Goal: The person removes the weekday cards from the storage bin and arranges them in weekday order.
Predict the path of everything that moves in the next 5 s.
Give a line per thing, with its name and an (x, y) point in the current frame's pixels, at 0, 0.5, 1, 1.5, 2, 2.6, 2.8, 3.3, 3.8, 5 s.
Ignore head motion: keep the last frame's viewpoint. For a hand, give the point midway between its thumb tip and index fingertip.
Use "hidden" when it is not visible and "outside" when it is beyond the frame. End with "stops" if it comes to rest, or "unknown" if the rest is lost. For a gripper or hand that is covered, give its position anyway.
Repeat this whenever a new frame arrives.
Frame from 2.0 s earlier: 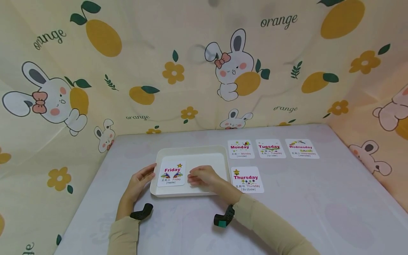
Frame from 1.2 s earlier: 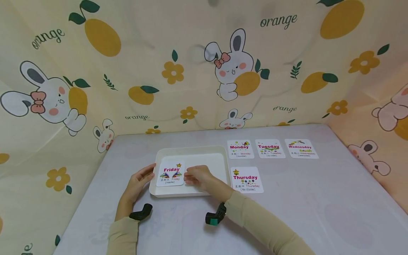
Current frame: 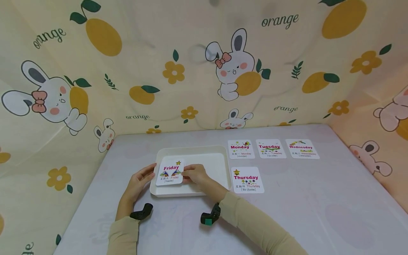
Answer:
Friday flashcard: (170, 171) (171, 171) (175, 171) (178, 172) (183, 171) (190, 169) (193, 169) (200, 167) (211, 166) (241, 163)
right hand: (185, 172) (186, 172) (192, 172) (195, 172) (200, 172) (207, 170) (210, 170) (218, 167) (229, 166) (258, 164)

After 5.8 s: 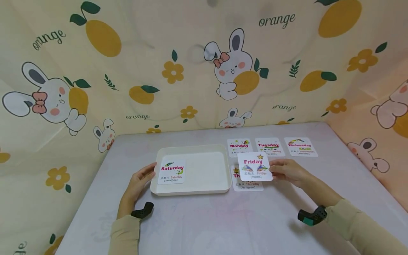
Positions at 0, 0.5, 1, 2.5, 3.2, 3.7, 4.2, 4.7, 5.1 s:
Friday flashcard: (254, 166) (265, 170) (274, 172) (282, 174) stops
right hand: (270, 167) (280, 171) (291, 173) (299, 176) (299, 173) (283, 172) (266, 171) (253, 170) (240, 170)

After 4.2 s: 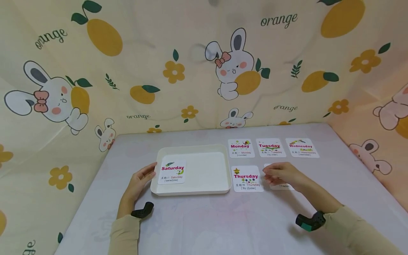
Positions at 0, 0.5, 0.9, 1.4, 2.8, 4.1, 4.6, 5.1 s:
right hand: (267, 172) (253, 170) (241, 170) (226, 171) (197, 168) (190, 168) stops

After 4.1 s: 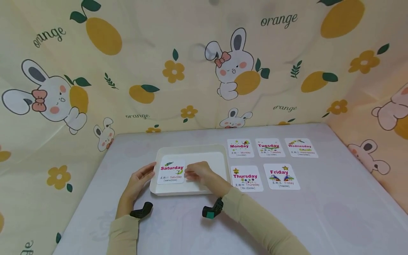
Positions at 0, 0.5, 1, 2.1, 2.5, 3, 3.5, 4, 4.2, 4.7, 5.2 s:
Saturday flashcard: (171, 170) (170, 170) (173, 170) (176, 168) (180, 167) (187, 166) (196, 165) (203, 169) (206, 170) (218, 169) (230, 170)
right hand: (190, 168) (185, 169) (187, 169) (192, 167) (196, 166) (203, 165) (213, 164) (221, 167) (223, 168) (234, 168) (247, 168)

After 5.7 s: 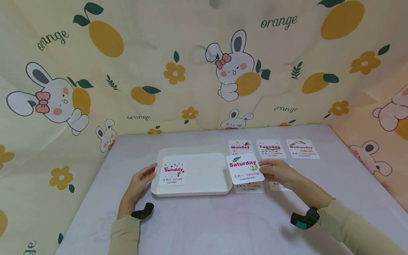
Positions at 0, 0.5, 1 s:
Saturday flashcard: (245, 169) (260, 168) (272, 170)
right hand: (260, 167) (275, 167) (287, 170)

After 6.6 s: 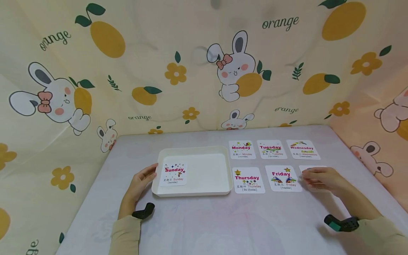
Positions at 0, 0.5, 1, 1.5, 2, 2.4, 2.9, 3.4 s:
right hand: (304, 175) (281, 177) (264, 176) (251, 174) (236, 172) (223, 172) (213, 167) (208, 164)

